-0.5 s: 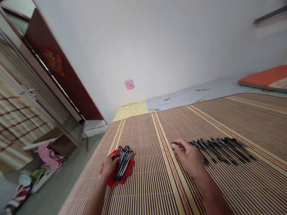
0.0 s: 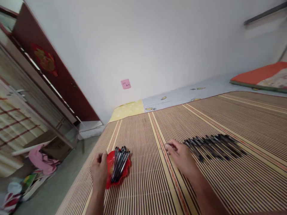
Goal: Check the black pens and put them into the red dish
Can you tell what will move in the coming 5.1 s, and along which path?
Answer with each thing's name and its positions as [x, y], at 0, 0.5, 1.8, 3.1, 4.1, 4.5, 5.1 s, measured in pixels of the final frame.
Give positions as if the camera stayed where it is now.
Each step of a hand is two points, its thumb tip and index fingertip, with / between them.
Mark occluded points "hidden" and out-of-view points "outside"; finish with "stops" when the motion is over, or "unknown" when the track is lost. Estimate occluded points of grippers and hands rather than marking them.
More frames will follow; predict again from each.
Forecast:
black pen with clear barrel: hidden [195, 148] [192, 151] [156, 160] [164, 164] [160, 164] [160, 163]
left hand: [107, 152]/[107, 159] [146, 152]/[146, 168] [158, 169]/[156, 176] [160, 167]/[160, 167] [166, 171]/[164, 167] [161, 169]/[162, 169] [161, 168]/[161, 169]

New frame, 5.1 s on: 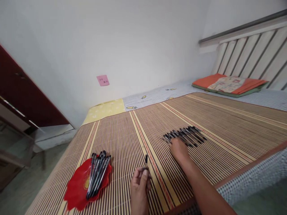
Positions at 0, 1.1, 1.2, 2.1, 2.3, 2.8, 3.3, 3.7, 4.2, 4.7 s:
black pen with clear barrel: [146, 164] [120, 165] [120, 165] [130, 163] [141, 164] [149, 167] [146, 168] [143, 167] [145, 165] [146, 165]
thin black pen refill: [168, 142] [135, 167] [136, 168] [142, 158] [155, 145] [156, 143] [147, 151] hidden hidden hidden
left hand: [147, 169]/[147, 169] [130, 164]/[128, 163] [130, 164]/[128, 163] [131, 164]/[136, 162] [141, 165]/[146, 166] [149, 169]/[155, 175] [147, 169]/[151, 173] [143, 168]/[147, 169] [143, 167]/[150, 170] [145, 166]/[152, 170]
right hand: [171, 144]/[171, 145] [141, 175]/[140, 173] [141, 175]/[140, 173] [144, 165]/[143, 164] [153, 150]/[152, 149] [154, 148]/[153, 147] [148, 158]/[145, 158] [161, 144]/[157, 142] [167, 140]/[165, 140] [157, 146]/[154, 144]

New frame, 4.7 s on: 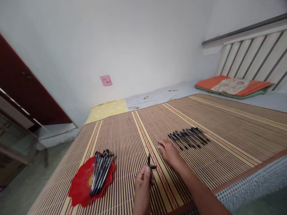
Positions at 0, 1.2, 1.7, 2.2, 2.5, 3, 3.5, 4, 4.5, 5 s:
black pen with clear barrel: [149, 164] [147, 165] [144, 163] [137, 169] [139, 166] [142, 164] [144, 166] [142, 165] [86, 168] [92, 165]
clear and black pen cap: hidden [164, 147] [164, 147] [164, 147] [164, 147] [159, 144] [148, 150] [144, 154] [88, 160] [92, 157]
left hand: [148, 164]/[155, 169] [148, 165]/[152, 168] [147, 165]/[151, 168] [139, 169]/[140, 166] [143, 167]/[143, 167] [144, 165]/[146, 167] [147, 166]/[148, 166] [144, 169]/[146, 167] [85, 174]/[86, 174] [93, 168]/[95, 167]
right hand: [159, 145]/[157, 143] [144, 157]/[144, 152] [143, 155]/[141, 153] [139, 153]/[143, 159] [144, 148]/[144, 152] [156, 145]/[156, 144] [148, 152]/[146, 148] [140, 159]/[145, 161] [144, 157]/[144, 159] [144, 157]/[144, 159]

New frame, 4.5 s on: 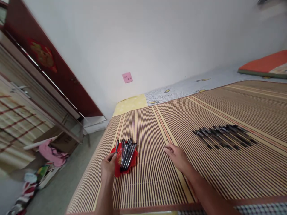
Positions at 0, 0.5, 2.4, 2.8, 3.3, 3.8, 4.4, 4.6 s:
black pen with clear barrel: hidden hidden hidden hidden [202, 137] [202, 137] [200, 137] [195, 141]
left hand: [116, 154]/[116, 154] [121, 150]/[122, 150] [162, 137]/[166, 147] [153, 143]/[156, 149] [142, 154]/[158, 145] [137, 140]/[150, 131] [140, 145]/[151, 136] [142, 145]/[152, 138]
right hand: [164, 148]/[164, 150] [164, 148]/[164, 150] [166, 146]/[165, 145] [204, 134]/[201, 135] [194, 152]/[182, 153] [211, 142]/[210, 141] [208, 145]/[206, 144] [203, 148]/[202, 146]

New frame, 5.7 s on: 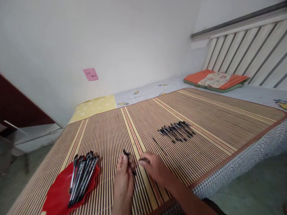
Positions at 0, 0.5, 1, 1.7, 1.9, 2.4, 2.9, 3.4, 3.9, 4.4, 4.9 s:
black pen with clear barrel: [130, 163] [136, 163] [129, 160] [130, 163] [134, 162] [138, 163] [144, 163] [142, 165] stops
thin black pen refill: [158, 145] [158, 144] [141, 149] [141, 153] [145, 156] [147, 159] [157, 143] [157, 145] [157, 146] [156, 146] [144, 157]
left hand: [128, 156]/[126, 156] [137, 156]/[138, 156] [138, 158]/[137, 154] [141, 160]/[139, 160] [144, 162]/[143, 162] [142, 160]/[147, 162] [145, 160]/[151, 158] [147, 162]/[151, 157] [146, 163]/[151, 157] [145, 163]/[150, 159] [144, 163]/[147, 165]
right hand: [143, 160]/[141, 162] [162, 148]/[162, 148] [145, 153]/[144, 155] [147, 146]/[143, 144] [146, 147]/[143, 147] [149, 148]/[148, 147] [165, 134]/[165, 134] [164, 135]/[163, 134] [164, 136]/[163, 134] [162, 136]/[161, 135] [145, 155]/[141, 154]

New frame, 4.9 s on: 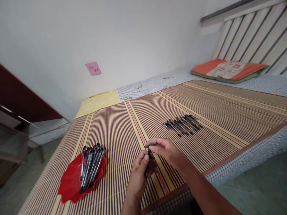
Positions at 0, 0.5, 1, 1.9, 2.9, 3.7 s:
clear and black pen cap: hidden hidden hidden [165, 126] [165, 126] [158, 135]
left hand: [149, 154]/[153, 156] [152, 153]/[154, 157] [152, 154]/[155, 157] [152, 153]/[154, 157] [144, 151]/[144, 148] [149, 153]/[150, 151]
right hand: [150, 147]/[146, 146] [151, 146]/[148, 143] [151, 145]/[148, 144] [150, 146]/[146, 145] [165, 135]/[165, 130] [156, 137]/[155, 134]

